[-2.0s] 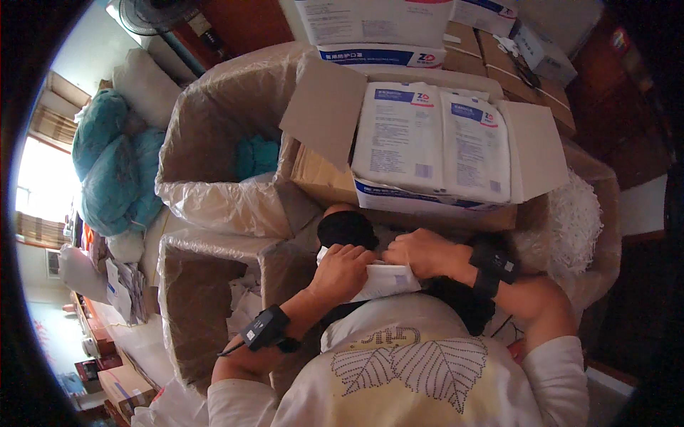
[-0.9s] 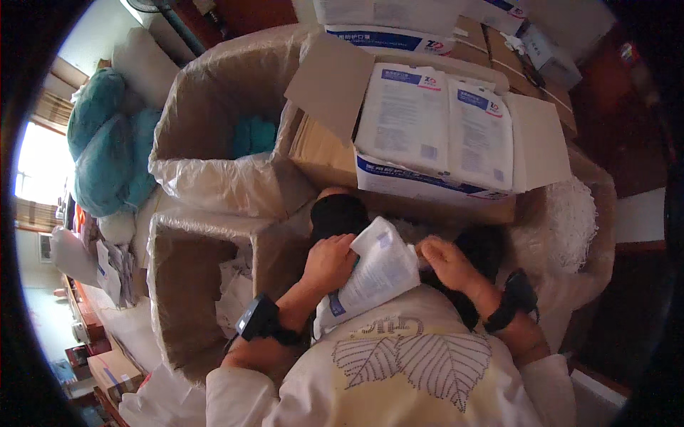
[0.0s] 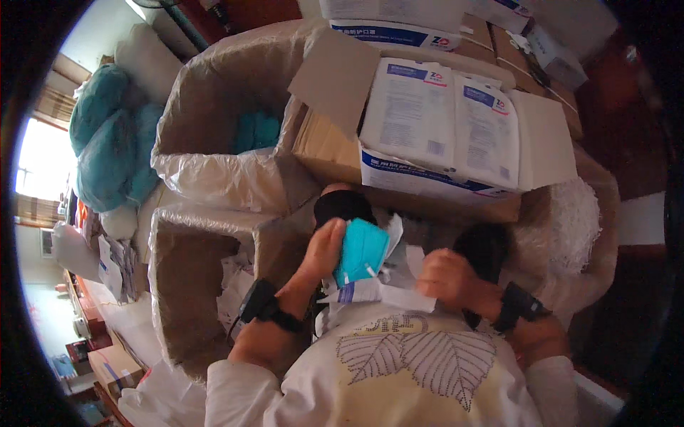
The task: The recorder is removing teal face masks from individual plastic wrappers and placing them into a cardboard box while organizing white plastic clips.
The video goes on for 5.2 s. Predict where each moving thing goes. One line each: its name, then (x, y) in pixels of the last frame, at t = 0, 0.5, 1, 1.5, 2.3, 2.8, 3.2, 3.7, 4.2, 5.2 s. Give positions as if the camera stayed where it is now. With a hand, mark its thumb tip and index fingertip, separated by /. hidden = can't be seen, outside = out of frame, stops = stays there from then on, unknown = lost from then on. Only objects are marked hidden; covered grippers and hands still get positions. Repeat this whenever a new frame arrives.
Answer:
white mask wrappers: (379, 290) (408, 291) (371, 269) (352, 265) (353, 265) (357, 253) (348, 262) (337, 266) (332, 266) (341, 273)
teal face masks: (361, 251) (382, 262) (482, 254) (396, 282) (392, 286) (431, 292) (409, 292) (388, 287) (382, 284) (391, 288)
left hand: (340, 224)/(344, 232) (368, 218)/(360, 220) (353, 225)/(342, 232) (353, 238)/(343, 239) (347, 227)/(345, 228) (322, 221)/(316, 220) (340, 246)/(333, 241) (341, 253)/(337, 247) (339, 250)/(339, 241) (346, 257)/(347, 252)
right hand: (423, 294)/(418, 283) (394, 248)/(399, 226) (457, 194)/(442, 197) (371, 248)/(378, 240) (390, 269)/(384, 258) (425, 253)/(420, 246) (378, 249)/(378, 245) (372, 248)/(364, 237) (369, 243)/(362, 234) (368, 257)/(369, 255)

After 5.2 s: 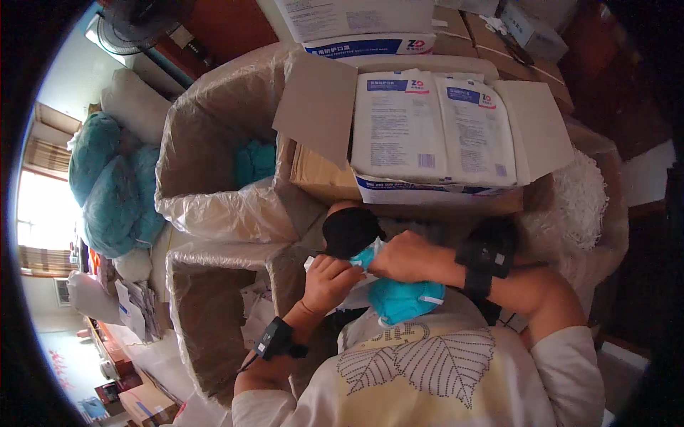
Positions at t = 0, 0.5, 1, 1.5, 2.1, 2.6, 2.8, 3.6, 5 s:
white mask wrappers: (357, 290) (357, 293) (348, 289) (354, 317) (335, 323) (247, 364) hidden hidden hidden
teal face masks: (406, 299) (405, 299) (396, 299) (385, 313) (362, 276) (546, 200) (463, 227) (465, 231) (464, 258)
white elastic mask straps: hidden hidden hidden hidden (394, 321) (527, 262) (486, 295) hidden hidden
left hand: (358, 276)/(358, 271) (363, 278)/(364, 274) (335, 264)/(334, 260) (332, 278)/(329, 273) (289, 295)/(287, 291) (201, 349)/(193, 359) (211, 273)/(214, 257) (408, 207)/(433, 192) (443, 245)/(448, 219)
right hand: (379, 273)/(380, 270) (381, 273)/(380, 268) (380, 265)/(375, 263) (375, 274)/(377, 270) (358, 233)/(348, 248) (530, 157)/(512, 162) (489, 179)/(480, 182) (494, 201)/(495, 193) (466, 228)/(474, 217)

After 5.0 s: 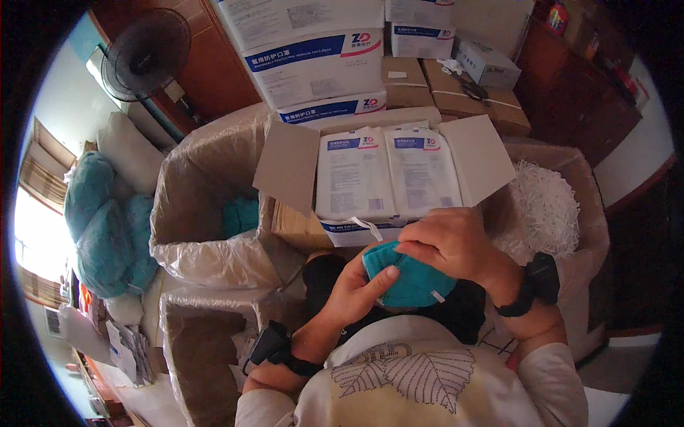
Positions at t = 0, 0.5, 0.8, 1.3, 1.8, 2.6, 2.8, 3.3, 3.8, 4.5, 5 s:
teal face masks: (409, 275) (398, 258) (382, 254) (364, 224) (473, 41) (420, 71) (434, 68) (450, 80) (339, 240) (338, 256) (329, 249)
white elastic mask straps: hidden hidden (411, 294) (367, 282) (430, 201) (435, 233) (436, 216) (432, 195) (364, 319) (348, 289) (352, 278)
left hand: (391, 268)/(397, 248) (356, 241)/(361, 222) (344, 248)/(366, 230) (328, 225)/(331, 198) (388, 241)/(393, 213) (454, 232)/(467, 148) (439, 226)/(452, 186) (425, 246)/(431, 242) (339, 316)/(387, 321) (332, 260)/(348, 263) (334, 252)/(351, 252)
right hand: (402, 249)/(411, 240) (425, 221)/(429, 224) (390, 206)/(402, 205) (399, 209)/(400, 173) (525, 39)/(496, 35) (490, 59)/(449, 50) (489, 62)/(457, 57) (486, 77)/(468, 71) (372, 245)/(364, 239) (359, 289)/(365, 291) (367, 279)/(367, 272)

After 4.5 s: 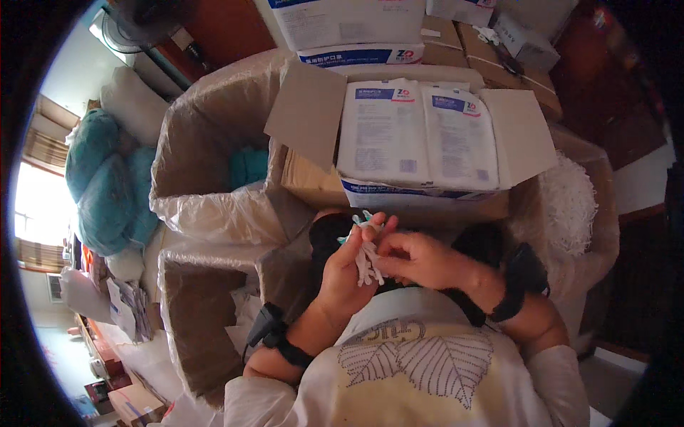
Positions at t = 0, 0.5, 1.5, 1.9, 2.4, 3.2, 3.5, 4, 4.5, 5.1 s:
teal face masks: (359, 222) (349, 213) (360, 210) (360, 224) (412, 281) (401, 284) (402, 241) (393, 268) (391, 281) (409, 225)
white elastic mask straps: (367, 262) (371, 248) (370, 240) (366, 244) (409, 308) (403, 322) (400, 269) (396, 311) (385, 327) (369, 237)
left hand: (351, 226)/(369, 232) (354, 217)/(374, 219) (360, 218)/(382, 214) (372, 245)/(384, 250) (417, 321)/(411, 316) (405, 327)/(408, 321) (406, 273)/(413, 276) (401, 324)/(401, 318) (391, 335)/(396, 329) (350, 211)/(376, 199)
right hand: (379, 263)/(384, 265) (386, 250)/(387, 242) (380, 248)/(373, 261) (393, 290)/(397, 293) (427, 324)/(432, 325) (506, 307)/(515, 318) (454, 256)/(455, 277) (448, 319)/(452, 321) (499, 296)/(503, 302) (385, 275)/(384, 260)

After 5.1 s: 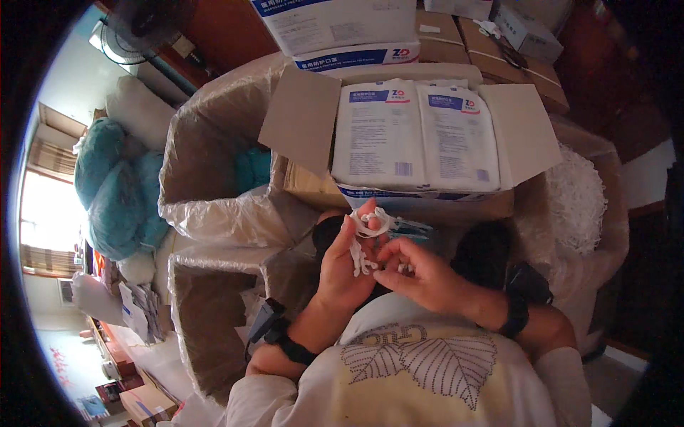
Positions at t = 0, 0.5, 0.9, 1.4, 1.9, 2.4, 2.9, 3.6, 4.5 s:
teal face masks: (406, 228) (404, 236) (395, 233) (340, 238) (368, 253) (404, 297) (398, 299) (366, 256) (396, 302)
white elastic mask straps: (366, 241) (374, 237) (368, 239) (371, 253) (377, 275) (405, 333) (397, 334) (330, 256) (397, 253)
left hand: (346, 216)/(372, 203) (358, 227)/(381, 213) (363, 234)/(382, 219) (378, 253)/(379, 245) (384, 279)/(385, 285) (407, 355)/(414, 346) (396, 345)/(401, 334) (306, 245)/(319, 267) (390, 282)/(388, 277)
right hand: (380, 280)/(381, 265) (373, 274)/(375, 280) (369, 272)/(369, 285) (379, 277)/(378, 285) (389, 293)/(397, 299) (450, 344)/(460, 342) (520, 299)/(525, 308) (412, 264)/(416, 231) (402, 283)/(397, 265)

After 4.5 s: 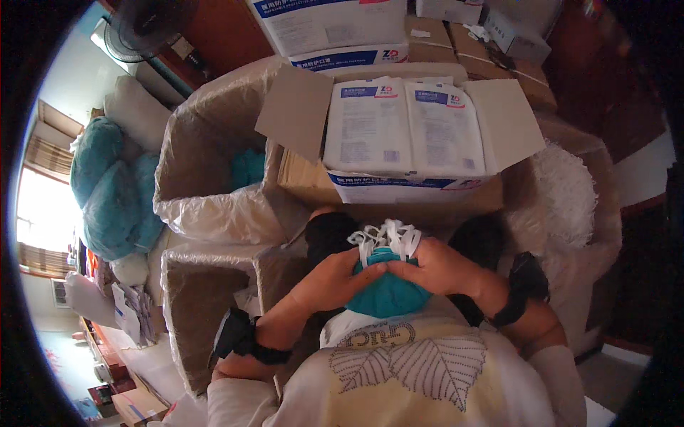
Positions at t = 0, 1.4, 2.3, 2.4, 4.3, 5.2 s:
teal face masks: (386, 288) (409, 299) (393, 295) (383, 292) (384, 298) (363, 288)
white elastic mask straps: (387, 239) (431, 279) (395, 260) (391, 263) (418, 235) (565, 231)
left hand: (380, 267)/(378, 265) (401, 275)/(397, 276) (380, 271)/(391, 283) (374, 268)/(387, 281) (380, 259)/(383, 276) (350, 256)/(365, 270)
right hand: (392, 268)/(387, 252) (445, 313)/(467, 314) (507, 255)/(495, 262) (533, 252)/(518, 254) (414, 242)/(394, 250) (575, 214)/(564, 211)

